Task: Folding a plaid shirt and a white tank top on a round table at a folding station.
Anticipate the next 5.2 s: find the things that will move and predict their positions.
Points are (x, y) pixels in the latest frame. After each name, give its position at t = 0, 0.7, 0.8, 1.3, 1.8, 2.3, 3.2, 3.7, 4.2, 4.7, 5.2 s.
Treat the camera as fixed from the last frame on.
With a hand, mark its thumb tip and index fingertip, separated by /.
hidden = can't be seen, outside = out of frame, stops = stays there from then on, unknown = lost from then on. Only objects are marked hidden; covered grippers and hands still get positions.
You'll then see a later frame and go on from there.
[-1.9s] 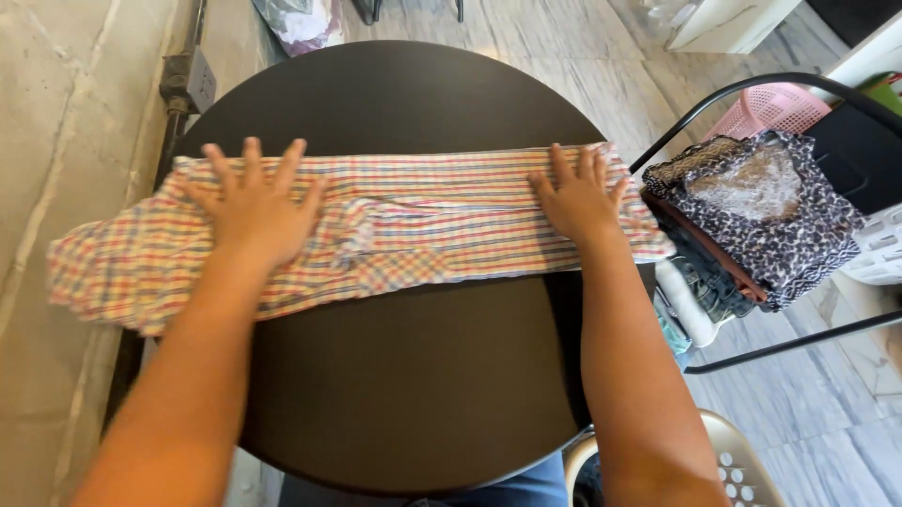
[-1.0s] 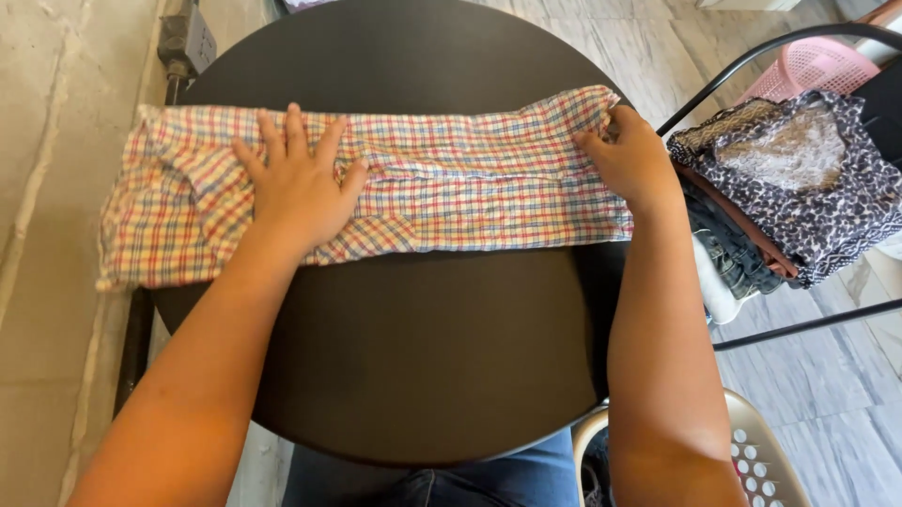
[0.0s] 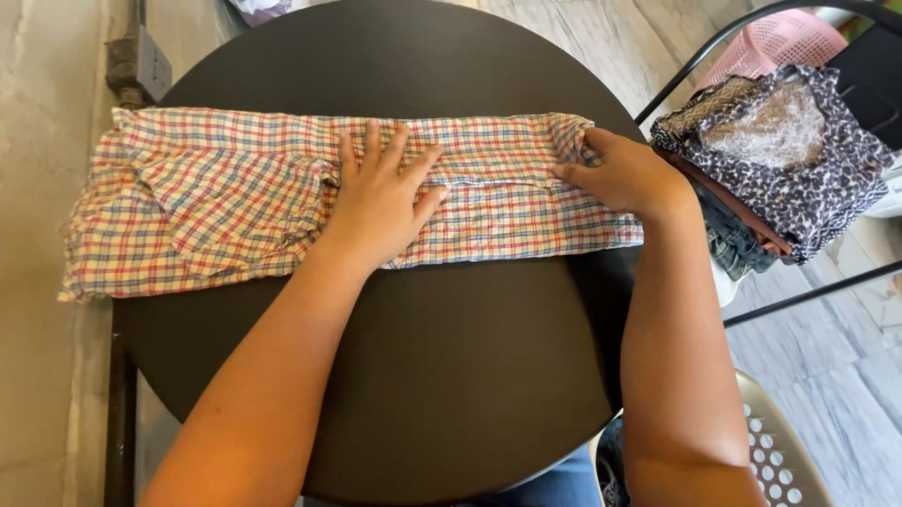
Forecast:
plaid shirt: (352, 194) (312, 193) (305, 186) (287, 190) (290, 188) (273, 195) (287, 189) (418, 204) (411, 200) (414, 199) (413, 208)
left hand: (446, 187)/(438, 150) (402, 134)/(425, 105) (387, 129)/(411, 102) (343, 160)/(372, 138) (368, 151)/(346, 118) (301, 132)/(306, 111) (352, 169)/(292, 143) (430, 205)/(451, 162) (410, 185)/(396, 135) (403, 179)/(397, 131) (469, 214)/(458, 165)
right hand: (560, 164)/(586, 136) (579, 94)/(493, 72) (527, 106)/(469, 79) (442, 178)/(426, 150) (456, 198)/(425, 167) (385, 251)/(377, 227) (471, 202)/(426, 188) (507, 391)/(494, 340) (378, 117)/(367, 68) (448, 66)/(421, 57) (514, 53)/(469, 41)

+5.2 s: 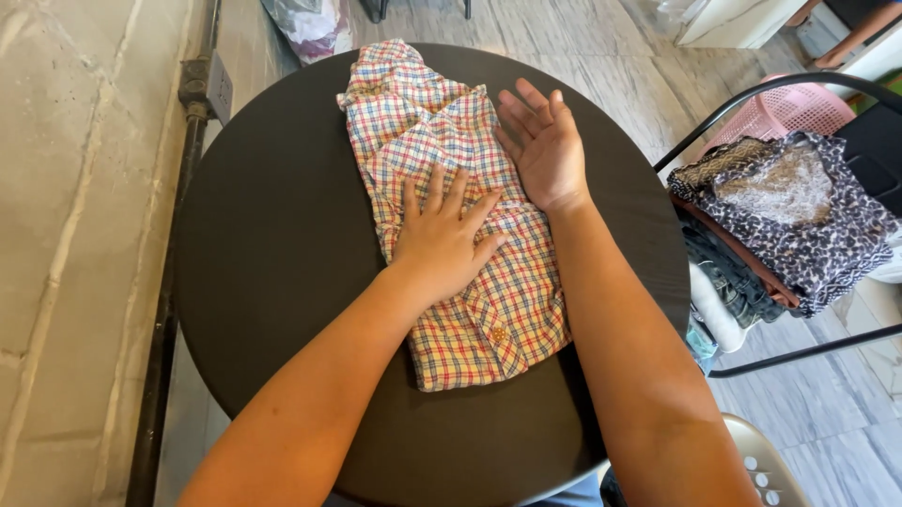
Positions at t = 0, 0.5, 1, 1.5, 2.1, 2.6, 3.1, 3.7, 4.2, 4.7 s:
plaid shirt: (454, 223) (462, 218) (448, 209) (520, 179) (485, 167) (494, 196) (497, 221) (498, 214) (490, 210) (501, 211)
left hand: (506, 232)/(497, 188) (498, 223)/(500, 187) (499, 236)/(498, 177) (430, 138)/(494, 152) (446, 158)/(449, 172) (455, 179)/(447, 195) (463, 201)/(445, 214) (453, 184)/(441, 194) (445, 191)/(431, 189) (454, 190)/(434, 178)
right hand: (557, 96)/(517, 83) (515, 176)/(486, 158) (535, 337)/(493, 295) (609, 142)/(608, 155) (495, 100)/(490, 55) (452, 179)/(455, 143) (523, 172)/(522, 143) (545, 137)/(533, 133) (488, 172)/(490, 133) (485, 304)/(457, 220)

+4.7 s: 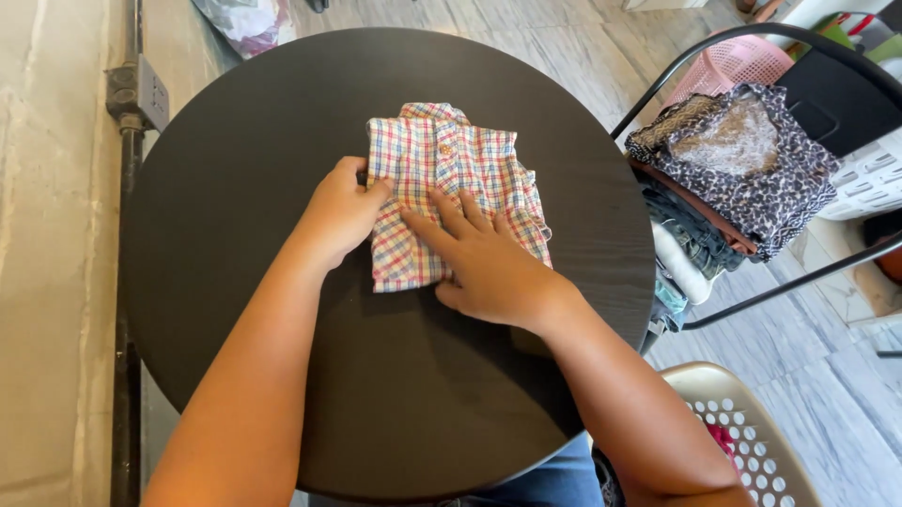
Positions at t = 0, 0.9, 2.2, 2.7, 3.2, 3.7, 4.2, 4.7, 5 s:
plaid shirt: (454, 200) (706, 328) (772, 158) (744, 171) stops
white tank top: hidden hidden (757, 450) (757, 450) outside outside outside outside outside
left hand: (402, 183)/(381, 172) (555, 245)/(578, 255) (674, 317)/(682, 323) (641, 437)/(666, 414) (641, 427)/(649, 401) (653, 425)/(655, 398) (655, 422)/(657, 398) (752, 433)/(789, 425) (730, 422)/(807, 415)
right hand: (445, 296)/(406, 215) (780, 336)/(737, 310) (835, 181)/(832, 186) (692, 476)/(735, 460) (642, 495)/(647, 502) outside outside (852, 484)/(841, 455) (793, 500)/(784, 481)

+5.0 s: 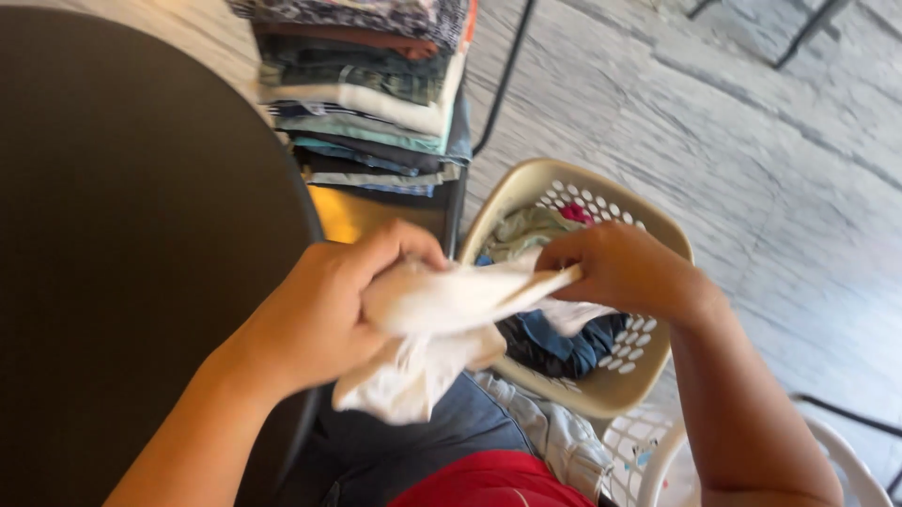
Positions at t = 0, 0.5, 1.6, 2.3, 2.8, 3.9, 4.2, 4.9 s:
white tank top: (451, 313) hidden outside outside outside (71, 425) (35, 429) (15, 457)
right hand: (549, 296)/(540, 281) (374, 248)/(388, 278) outside outside (160, 182)/(100, 163) outside outside outside

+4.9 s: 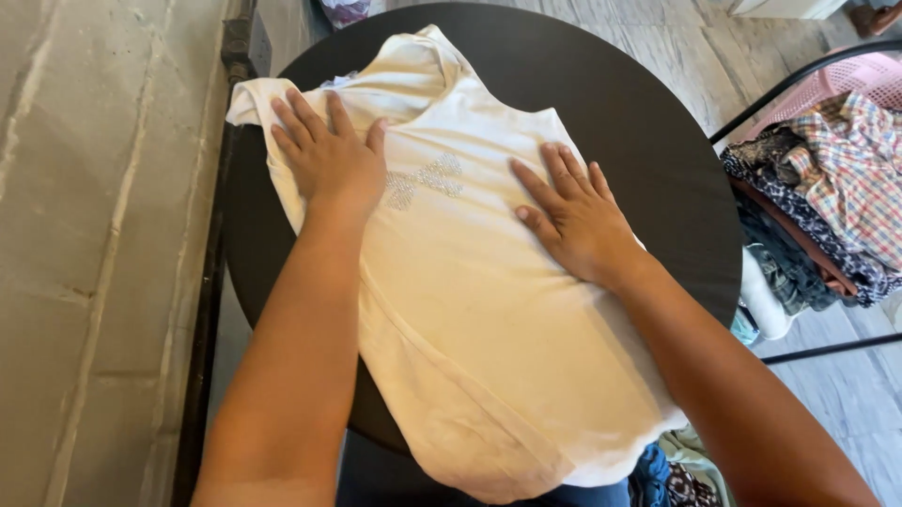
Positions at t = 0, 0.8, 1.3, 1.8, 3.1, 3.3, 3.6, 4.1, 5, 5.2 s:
white tank top: (472, 275) (499, 267) (505, 232) (501, 189) (485, 261) (490, 283) (492, 278) (479, 271) (482, 281) (482, 269)
left hand: (380, 119)/(327, 92) (440, 198)/(423, 150) (494, 180)/(461, 124) (474, 200)/(454, 104) (469, 201)/(430, 147) (471, 250)/(431, 186) (453, 175)/(425, 142) (435, 145)/(379, 101) (385, 140)/(403, 125) (385, 131)/(389, 123)
right hand: (521, 206)/(514, 162) (550, 196)/(542, 151) (557, 151)/(557, 114) (563, 119)/(567, 84) (503, 232)/(504, 181) (514, 285)/(512, 229) (532, 201)/(526, 177) (538, 141)/(553, 105) (547, 76)/(538, 28) (542, 44)/(536, 42)

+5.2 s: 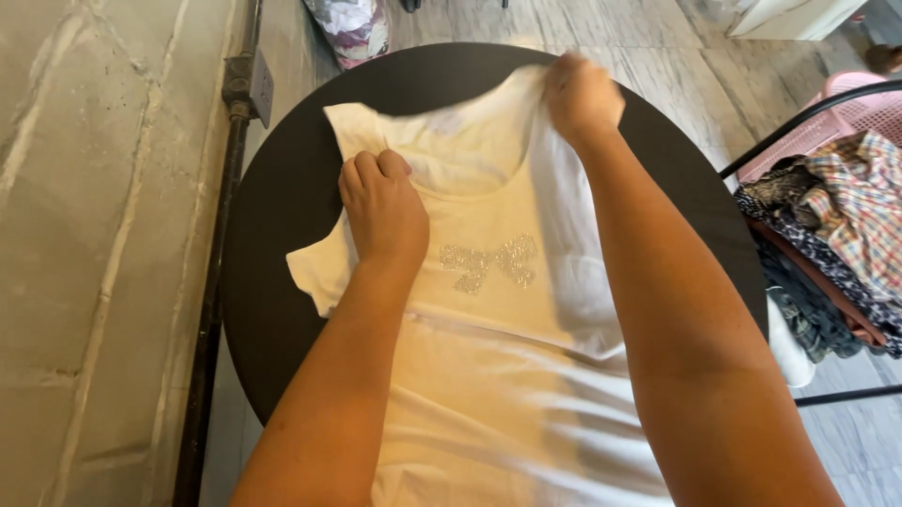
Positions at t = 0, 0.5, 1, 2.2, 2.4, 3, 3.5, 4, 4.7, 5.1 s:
white tank top: (493, 317) (497, 308) (512, 328) (476, 247) (487, 259) (483, 343) (465, 319) (461, 295) (476, 299) (474, 276)
left hand: (393, 177)/(398, 170) (417, 173)/(380, 140) (484, 198)/(483, 167) (429, 109)/(386, 74) (425, 111)/(382, 76) (373, 222)/(288, 199) (401, 183)/(375, 160) (413, 177)/(374, 145) (413, 176)/(376, 144) (409, 151)/(374, 119)
right hand: (554, 86)/(547, 83) (534, 140)/(553, 79) (576, 406)/(590, 331) (497, 240)/(473, 184) (447, 404)/(415, 336) outside (618, 169)/(625, 163) (476, 182)/(485, 133) (630, 184)/(641, 154) (634, 148)/(635, 123)

